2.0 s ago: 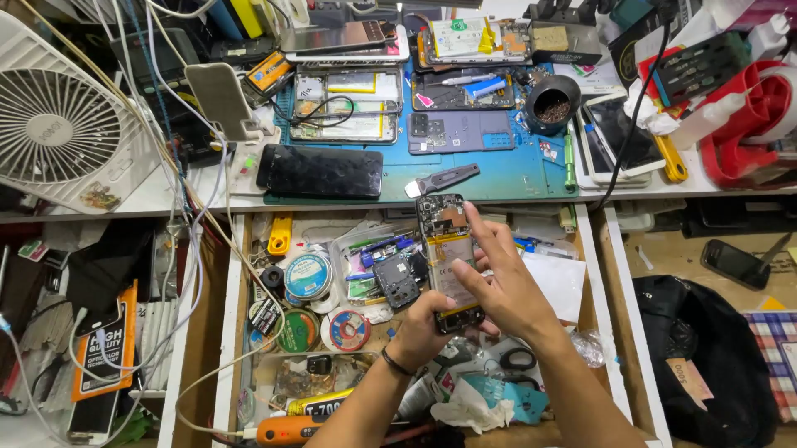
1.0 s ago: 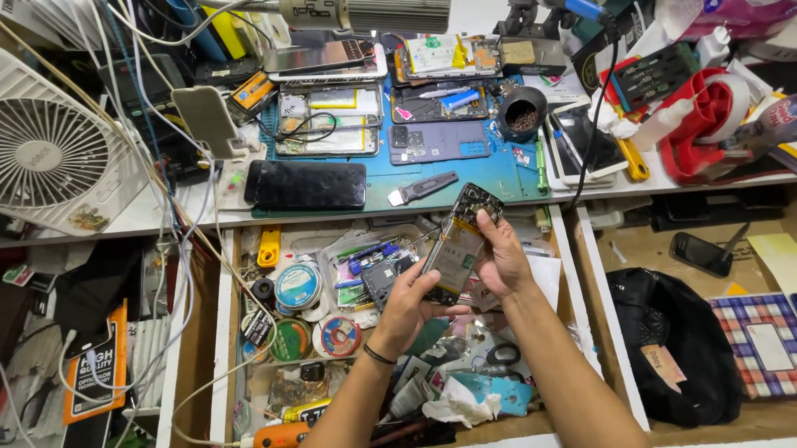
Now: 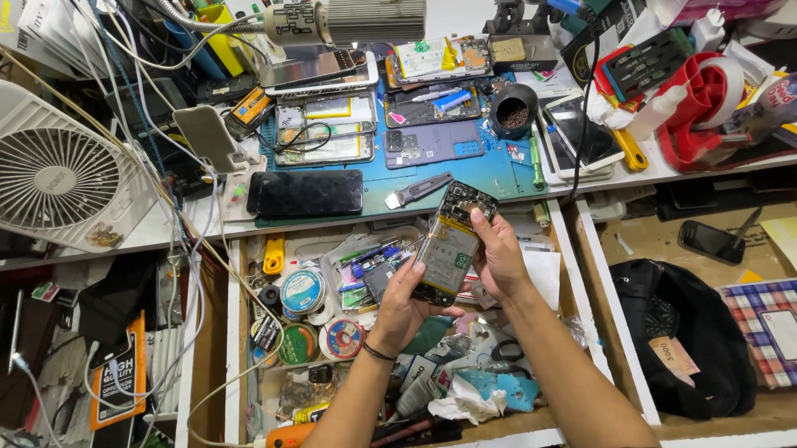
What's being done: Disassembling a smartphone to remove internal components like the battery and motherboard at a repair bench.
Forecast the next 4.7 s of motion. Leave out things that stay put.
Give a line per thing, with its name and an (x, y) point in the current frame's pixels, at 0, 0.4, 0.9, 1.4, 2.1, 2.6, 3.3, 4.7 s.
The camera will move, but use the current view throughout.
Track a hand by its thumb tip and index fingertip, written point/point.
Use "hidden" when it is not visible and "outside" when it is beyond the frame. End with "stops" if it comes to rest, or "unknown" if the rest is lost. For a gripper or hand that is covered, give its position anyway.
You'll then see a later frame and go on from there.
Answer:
opened smartphone with exposed battery: (453, 243) (445, 242) (445, 243) (452, 244) (452, 244) (441, 246) (432, 246) (427, 243)
left hand: (424, 264)/(439, 244) (407, 259)/(440, 257) (408, 261)/(437, 256) (417, 268)/(440, 254) (413, 266)/(437, 252) (400, 261)/(423, 248) (389, 256)/(411, 251) (378, 251)/(406, 250)
right hand: (475, 214)/(467, 211) (499, 221)/(461, 216) (498, 225)/(461, 215) (477, 223)/(464, 218) (479, 220)/(465, 217) (476, 224)/(461, 227) (464, 229)/(450, 231) (460, 228)/(445, 238)

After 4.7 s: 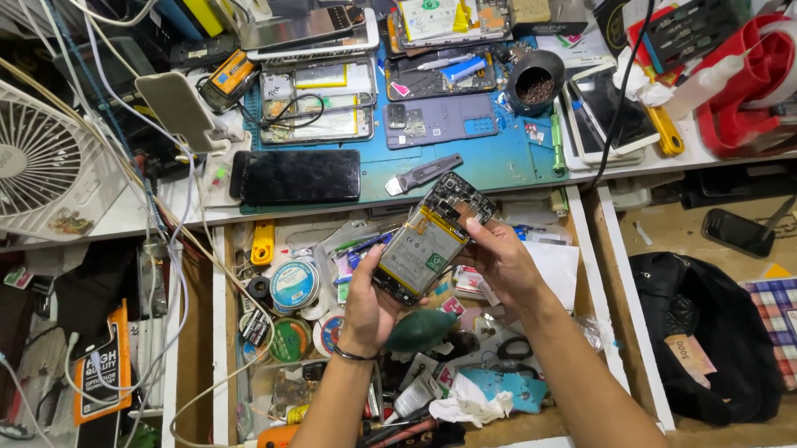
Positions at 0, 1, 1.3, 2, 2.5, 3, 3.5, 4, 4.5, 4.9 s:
opened smartphone with exposed battery: (432, 239) (426, 239) (423, 242) (421, 243) (445, 237) (500, 197) (525, 182) (520, 184) (457, 232) (501, 197)
black plastic phone midframe: (403, 282) (403, 282) (403, 282) (403, 282) (403, 282) (403, 282) (403, 282) (435, 278) (480, 383) (447, 393)
left hand: (377, 248)/(408, 246) (355, 245)/(403, 245) (355, 249)/(395, 240) (353, 247)/(393, 236) (391, 250)/(422, 245) (334, 261)/(313, 217) (384, 275)/(380, 255) (402, 306)/(398, 230) (348, 359)/(457, 312) (392, 368)/(458, 353)
right hand: (470, 222)/(452, 233) (472, 224)/(445, 232) (469, 230)/(446, 234) (465, 234)/(440, 236) (487, 214)/(460, 216) (553, 184)/(527, 182) (582, 182)/(562, 168) (577, 180)/(554, 168) (495, 208)/(472, 192) (545, 189)/(529, 169)

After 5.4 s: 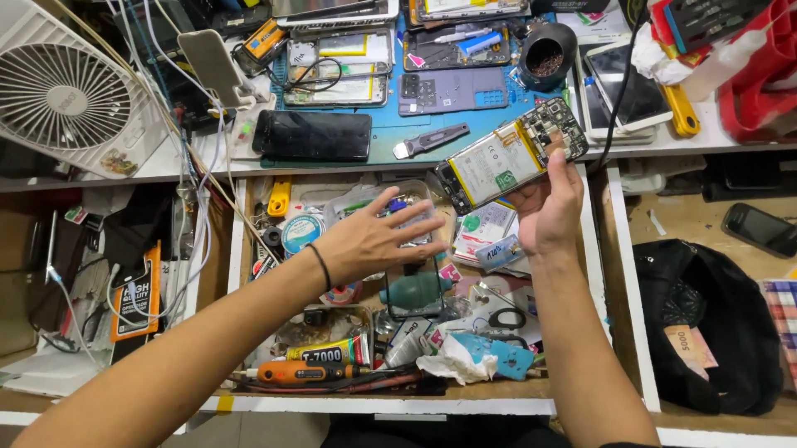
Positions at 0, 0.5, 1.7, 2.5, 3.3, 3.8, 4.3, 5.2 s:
opened smartphone with exposed battery: (512, 156) (503, 159) (446, 216) (437, 213) (434, 219) stops
black plastic phone midframe: (413, 264) (412, 257) (438, 203) (405, 195) (431, 209) (428, 206) (415, 202) (429, 209)
left hand: (377, 255)/(440, 247) (405, 268)/(380, 287) (401, 212)/(394, 228) (371, 204)/(371, 216) (398, 214)/(390, 228) (392, 209)/(386, 226) (382, 208)/(381, 223) (395, 213)/(389, 226)
right hand: (565, 150)/(542, 148) (554, 153)/(534, 154) (472, 180)/(458, 188) (461, 194)/(444, 192) (462, 205)/(443, 195) (464, 194)/(445, 185) stops

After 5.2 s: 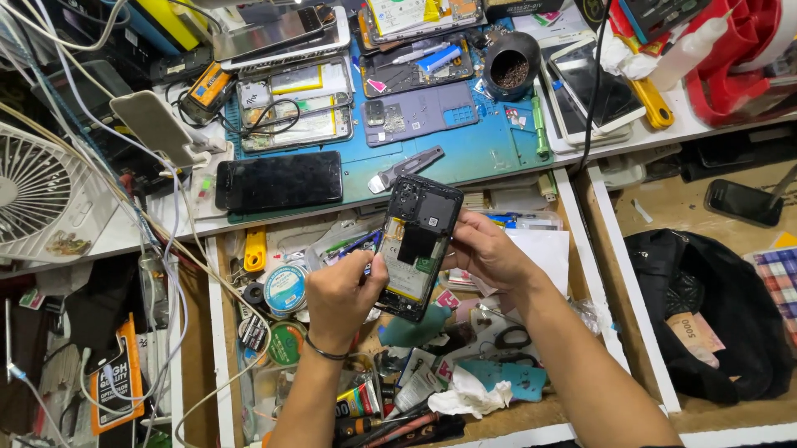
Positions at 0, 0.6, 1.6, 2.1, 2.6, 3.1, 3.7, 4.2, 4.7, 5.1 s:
black plastic phone midframe: (413, 246) (415, 246) (406, 246) (416, 246) (401, 244) (373, 246) (394, 245) (417, 244) stops
right hand: (450, 227)/(428, 218) (455, 224)/(433, 217) (456, 219)/(428, 216) (456, 220)/(428, 212) (457, 218)/(431, 216) (470, 212)/(435, 210) stops

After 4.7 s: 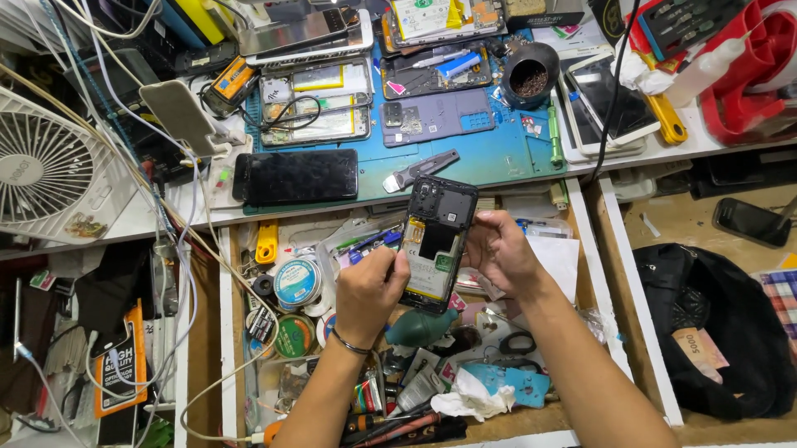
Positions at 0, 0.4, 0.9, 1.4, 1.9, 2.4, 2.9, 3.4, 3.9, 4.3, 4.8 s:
black plastic phone midframe: (433, 244) (434, 244) (435, 245) (427, 246) (397, 239) (393, 240) (388, 241) (389, 242) (387, 244) (389, 246) (393, 245)
left hand: (401, 254)/(395, 275) (402, 254)/(394, 277) (402, 255)/(395, 277) (396, 255)/(392, 274) (385, 246)/(390, 268) stops
right hand: (483, 211)/(439, 218) (482, 210)/(440, 216) (484, 209)/(437, 213) (485, 210)/(448, 220) (488, 209)/(450, 218) (489, 209)/(450, 219) (489, 213)/(463, 222) (493, 210)/(458, 218) (492, 209)/(451, 218) (472, 235)/(446, 224) (471, 239)/(448, 225)

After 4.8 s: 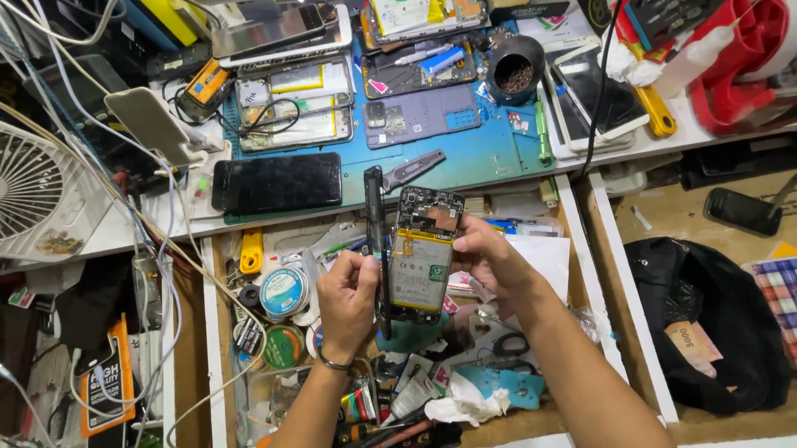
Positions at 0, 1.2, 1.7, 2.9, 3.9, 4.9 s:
opened smartphone with exposed battery: (422, 255) (425, 257) (430, 254) (518, 189) (434, 247) (435, 258)
black plastic phone midframe: (379, 251) (383, 255) (389, 257) (360, 254) (369, 281) hidden
left hand: (371, 258)/(375, 278) (378, 261)/(380, 280) (381, 262)/(385, 277) (329, 254)/(332, 260) (346, 250)/(358, 231) (394, 275)/(389, 243)
right hand: (458, 242)/(435, 227) (447, 224)/(432, 227) (449, 219)/(439, 221) (567, 168)/(551, 142) (463, 216)/(448, 211) (463, 217)/(446, 218)

